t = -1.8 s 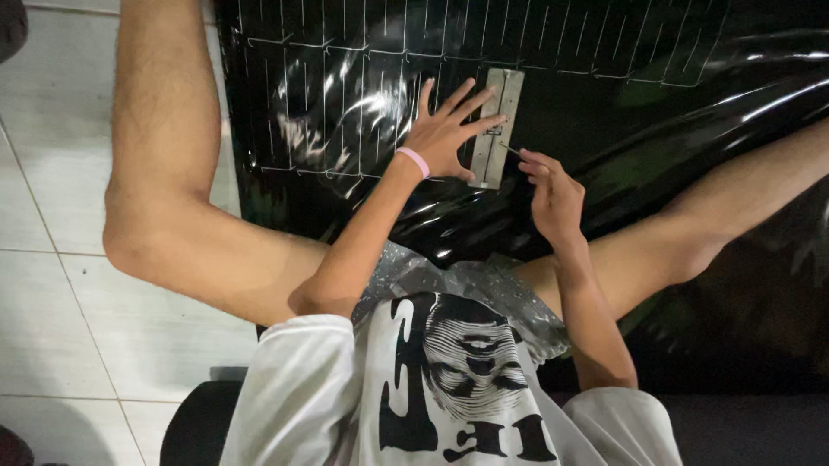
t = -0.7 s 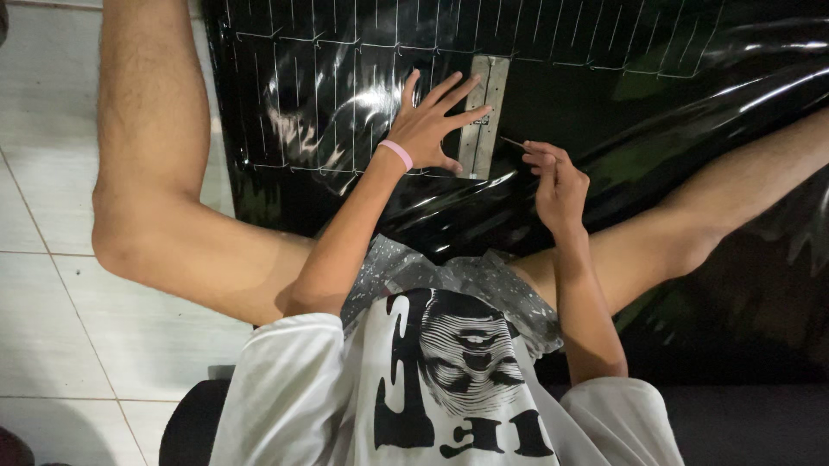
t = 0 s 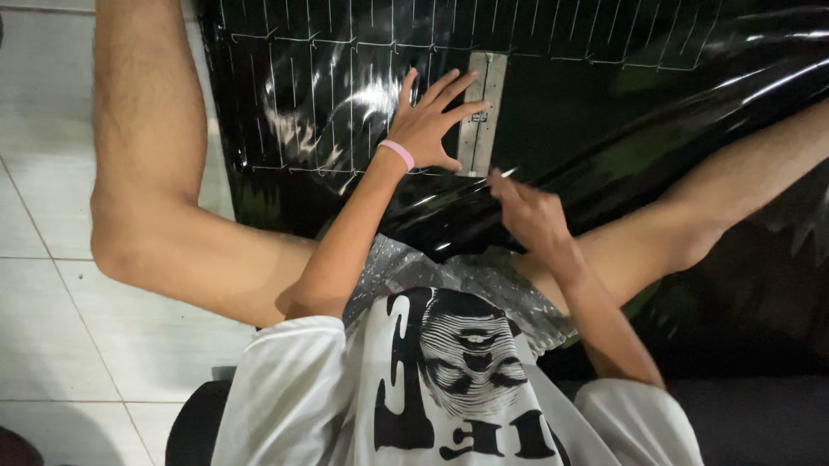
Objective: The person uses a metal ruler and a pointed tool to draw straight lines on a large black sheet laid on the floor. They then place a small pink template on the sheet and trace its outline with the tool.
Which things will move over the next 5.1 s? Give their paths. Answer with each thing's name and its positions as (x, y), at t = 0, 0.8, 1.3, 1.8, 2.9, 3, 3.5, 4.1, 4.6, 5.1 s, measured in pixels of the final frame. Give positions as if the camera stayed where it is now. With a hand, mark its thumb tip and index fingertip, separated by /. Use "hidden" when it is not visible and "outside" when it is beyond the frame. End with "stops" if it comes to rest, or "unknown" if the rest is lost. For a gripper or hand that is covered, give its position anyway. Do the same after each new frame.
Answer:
metal ruler plate: (481, 114) (478, 114) (483, 117) (492, 121) (495, 119) (495, 119) (494, 120) (496, 114) (500, 117) (473, 124)
thin pointed marking tool: hidden hidden hidden (528, 147) (533, 136) (532, 133) (533, 74) (489, 180) hidden hidden
left hand: (455, 176)/(488, 105) (454, 173)/(486, 93) (460, 179)/(491, 104) (466, 183)/(500, 115) (468, 181)/(503, 115) (468, 181)/(502, 114) (467, 179)/(499, 114) (471, 175)/(502, 109) (475, 178)/(496, 82) (403, 54)/(377, 19)
right hand: (507, 186)/(493, 169) (531, 158)/(514, 148) (515, 184)/(503, 172) (564, 160)/(549, 154) (570, 144)/(556, 137) (569, 141)/(555, 134) (551, 88)/(546, 72) (515, 196)/(500, 181) (517, 144)/(505, 123) (630, 95)/(635, 88)

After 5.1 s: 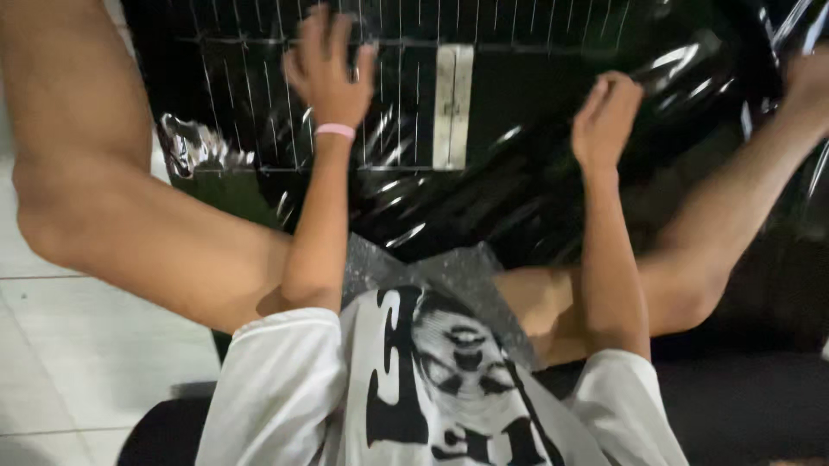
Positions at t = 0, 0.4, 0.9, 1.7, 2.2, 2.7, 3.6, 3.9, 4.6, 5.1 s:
metal ruler plate: (452, 107) (452, 107) (452, 107) (443, 126) (443, 124) (441, 122) (433, 119) (434, 115) (437, 119) (459, 117)
thin pointed marking tool: hidden hidden hidden (526, 170) (527, 169) (527, 166) hidden hidden hidden (483, 135)
left hand: (373, 53)/(345, 19) (315, 56)/(283, 15) (410, 166)/(405, 107) (425, 172)/(426, 102) (426, 172)/(426, 101) (425, 179)/(425, 99) (419, 177)/(443, 98) (418, 174)/(442, 96) (421, 173)/(425, 79) (442, 177)/(462, 106)
right hand: (600, 84)/(604, 77) (683, 76)/(730, 60) (438, 187)/(457, 127) (450, 189)/(461, 134) (449, 188)/(461, 134) (451, 184)/(461, 130) (468, 133)/(454, 109) (457, 203)/(442, 188) (452, 141)/(439, 121) (508, 145)/(495, 136)

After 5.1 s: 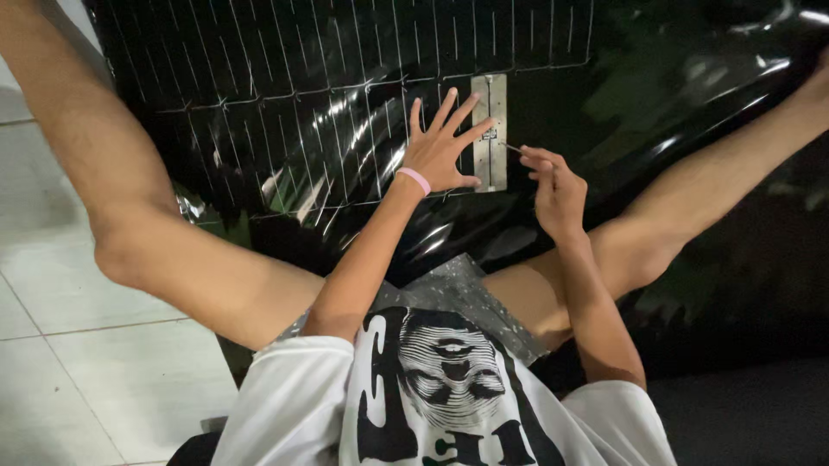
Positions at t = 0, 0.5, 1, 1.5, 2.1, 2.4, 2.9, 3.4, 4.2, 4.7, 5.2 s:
metal ruler plate: (490, 133) (492, 133) (494, 131) (493, 131) (493, 130) (492, 128) (494, 130) (499, 129) (488, 134) (517, 136) (514, 132)
thin pointed marking tool: (517, 150) (522, 154) (524, 155) (526, 149) (527, 131) (528, 116) (532, 86) (508, 187) (531, 167) (545, 154) (553, 154)
left hand: (476, 192)/(492, 123) (478, 191)/(500, 124) (480, 190)/(499, 125) (480, 190)/(500, 125) (481, 188)/(500, 123) (480, 189)/(499, 122) (482, 189)/(499, 122) (480, 189)/(501, 124) (476, 191)/(476, 104) (504, 193)/(521, 122) (503, 190)/(520, 121)
right hand: (544, 158)/(529, 149) (555, 158)/(540, 154) (557, 157)/(540, 152) (560, 152)/(544, 147) (564, 135)/(548, 130) (565, 120)/(547, 118) (552, 98)/(543, 87) (525, 211)/(513, 197) (505, 169)/(491, 152) (581, 163)/(563, 154) (593, 161)/(576, 153)

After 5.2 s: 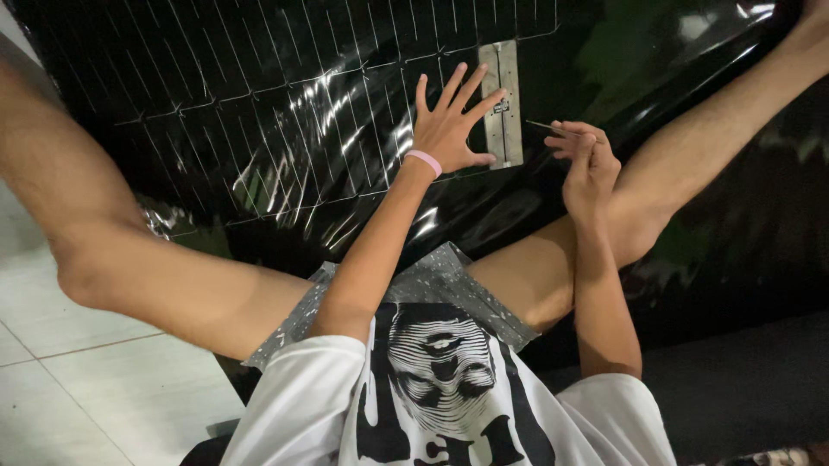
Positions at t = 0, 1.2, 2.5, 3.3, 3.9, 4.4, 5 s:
metal ruler plate: (501, 105) (489, 112) (481, 100) (505, 106) (507, 100) stops
thin pointed marking tool: (544, 126) hidden hidden (527, 124) (542, 122) (542, 117) (536, 34)
left hand: (495, 169)/(506, 92) (483, 170)/(495, 89) (473, 165)/(460, 67) (496, 168)/(511, 100) (498, 166)/(513, 96) stops
right hand: (588, 131)/(570, 123) (529, 156)/(518, 136) (528, 110)/(510, 93) (568, 118)/(549, 117) (586, 111)/(565, 112) (584, 107)/(564, 106) (555, 45)/(547, 33)

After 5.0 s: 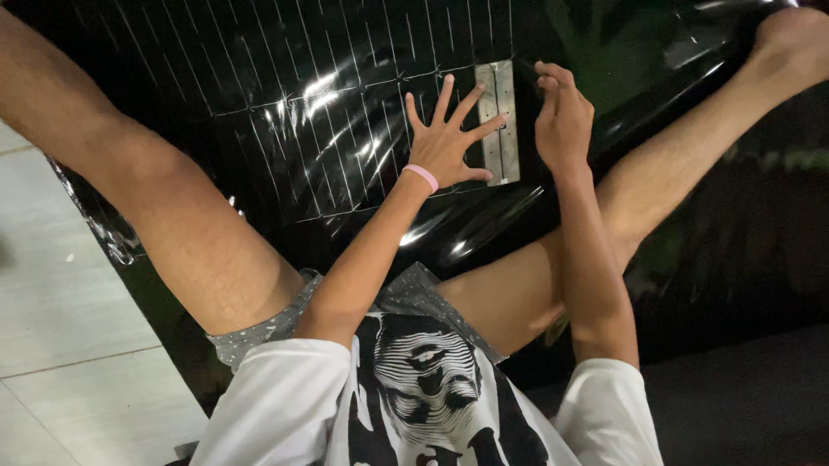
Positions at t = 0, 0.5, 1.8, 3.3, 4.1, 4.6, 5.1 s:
metal ruler plate: (497, 123) (497, 121) (500, 124) (367, 276) (567, 197) (581, 193) (635, 175)
thin pointed marking tool: (531, 67) hidden (535, 142) hidden hidden hidden hidden
left hand: (490, 185)/(506, 122) (489, 181)/(504, 119) (481, 170)/(511, 113) (412, 167)/(394, 134) (567, 135)/(557, 109) (561, 163)/(550, 141) (517, 102)/(518, 87)
right hand: (549, 79)/(541, 67) (538, 202)/(523, 188) (561, 156)/(548, 145) (463, 381)/(477, 372) (685, 278)/(681, 310) (566, 280)/(647, 280) (590, 280)/(626, 268)

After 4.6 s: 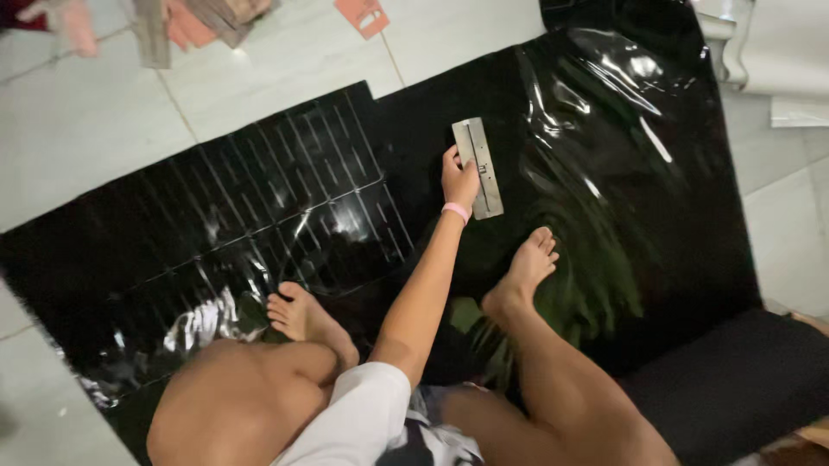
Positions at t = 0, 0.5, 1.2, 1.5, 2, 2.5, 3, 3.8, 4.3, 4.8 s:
metal ruler plate: (478, 168) (490, 131) (490, 131) (490, 131) (528, 73) (533, 62) (533, 61) (537, 67) (533, 61) (533, 61)
small pink template: (361, 13) (361, 13) (311, 20) (320, 36) (467, 112) (492, 90) (499, 81) (497, 80) (488, 64) (488, 64)
left hand: (473, 162)/(462, 148) (420, 115)/(419, 104) (329, 48)/(296, 19) (342, 58)/(306, 23) (464, 147)/(468, 113) (504, 144)/(500, 102) (505, 134)/(505, 92) (506, 133)/(505, 91) (441, 150)/(427, 121) (430, 144)/(414, 119)
right hand: (492, 247)/(553, 233) (519, 251)/(543, 235) (587, 52)/(621, 22) (569, 84)/(592, 54) (539, 117)/(552, 80) (541, 101)/(555, 61) (540, 99)/(555, 59) (540, 100)/(556, 59) (695, 41)/(725, 25) (725, 27)/(755, 8)

